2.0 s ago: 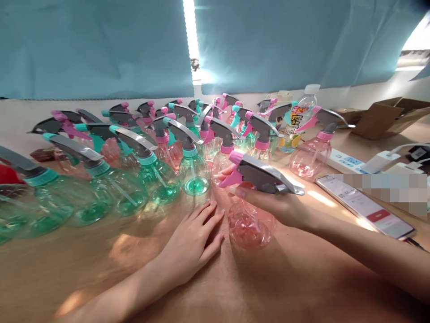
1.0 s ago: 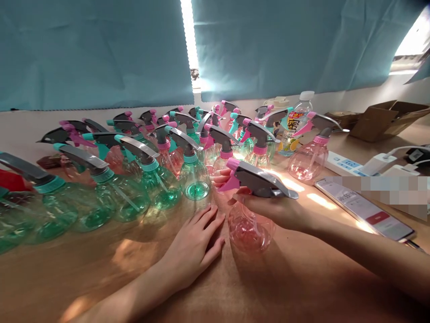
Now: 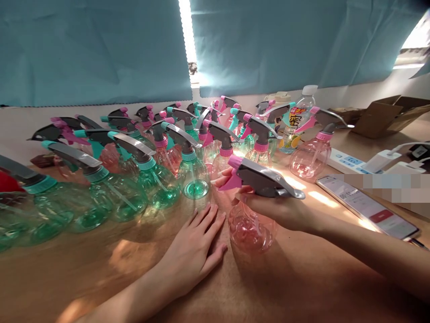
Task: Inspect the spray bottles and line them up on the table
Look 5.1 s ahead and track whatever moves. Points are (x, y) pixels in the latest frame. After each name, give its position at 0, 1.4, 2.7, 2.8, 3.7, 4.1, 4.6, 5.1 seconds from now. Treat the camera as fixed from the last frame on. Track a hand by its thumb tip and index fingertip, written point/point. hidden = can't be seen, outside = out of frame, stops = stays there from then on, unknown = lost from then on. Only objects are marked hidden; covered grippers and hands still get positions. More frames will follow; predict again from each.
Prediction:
pink spray bottle with grey head: (253, 210) hidden (256, 195) stops
left hand: (225, 244)/(226, 215) (229, 254)/(230, 214) stops

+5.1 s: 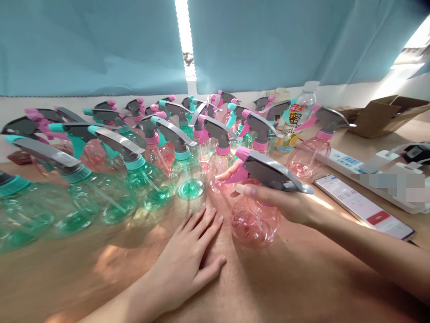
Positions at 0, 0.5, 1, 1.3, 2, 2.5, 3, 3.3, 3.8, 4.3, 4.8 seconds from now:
right hand: (237, 189)/(227, 178) (237, 190)/(232, 181) (236, 192)/(234, 186) (236, 190)/(230, 183) (238, 191)/(235, 186) (253, 185)/(239, 195) (248, 184)/(235, 180) (239, 189)/(235, 183) (238, 189)/(236, 186) (237, 188)/(231, 176) (238, 187)/(231, 184)

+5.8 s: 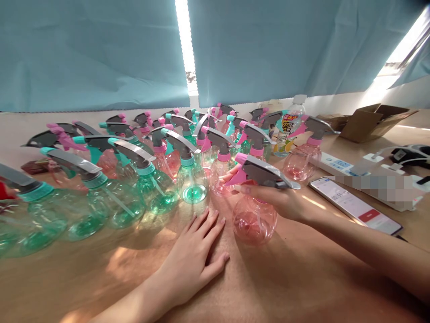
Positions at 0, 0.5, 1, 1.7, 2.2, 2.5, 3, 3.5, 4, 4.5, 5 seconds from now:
pink spray bottle with grey head: (257, 202) (256, 202) (255, 200) (309, 173) (284, 155) (280, 153) (283, 149) stops
pink spray bottle with grey head: (305, 153) (305, 153) (305, 153) (305, 153) (305, 153) (305, 153) (316, 145) (362, 144) (295, 207) (281, 210) (276, 204)
left hand: (227, 255)/(225, 220) (227, 255)/(225, 220) (225, 251)/(225, 218) (255, 244)/(260, 226) (265, 234)/(272, 219) (265, 234)/(272, 218) (281, 231)/(293, 221) (287, 237)/(299, 229) (244, 232)/(248, 228) (225, 235)/(235, 234) (225, 237)/(237, 236)
right hand: (238, 188)/(245, 190) (238, 189)/(231, 171) (235, 198)/(228, 173) (302, 176)/(312, 176) (276, 150)/(288, 152) (274, 152)/(284, 155) (320, 138)/(319, 136) (351, 130)/(340, 135) (277, 202)/(271, 183) (259, 202)/(242, 165) (251, 188)/(239, 171)

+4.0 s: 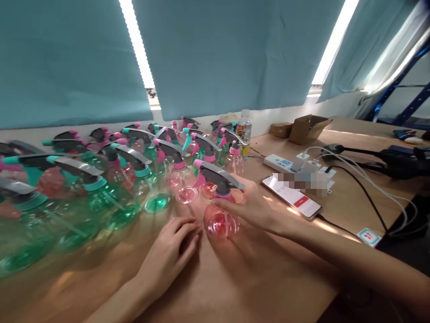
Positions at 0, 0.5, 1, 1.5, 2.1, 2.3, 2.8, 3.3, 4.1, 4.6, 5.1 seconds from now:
pink spray bottle with grey head: (221, 205) (214, 208) (212, 206) (214, 205) (215, 207) stops
left hand: (196, 235)/(202, 231) (180, 242)/(190, 239) (180, 243)/(192, 240) (181, 242)/(192, 239) (180, 244)/(191, 231) (182, 244)/(191, 229) (181, 244)/(190, 224) (181, 245)/(191, 229) stops
right hand: (211, 204)/(213, 188) (195, 206)/(185, 175) (192, 194)/(183, 181) (191, 186)/(199, 196) (194, 196)/(187, 178) (195, 196)/(188, 185) (198, 200)/(189, 180) (197, 198)/(189, 183) (197, 198)/(192, 189) (207, 198)/(197, 192) unknown

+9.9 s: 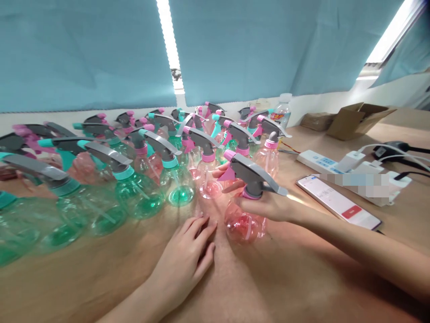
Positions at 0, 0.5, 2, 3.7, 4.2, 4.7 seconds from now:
right hand: (233, 200)/(216, 178) (232, 197)/(224, 187) (244, 201)/(234, 192) (229, 201)/(224, 191) (230, 201)/(225, 196) (236, 201)/(239, 201)

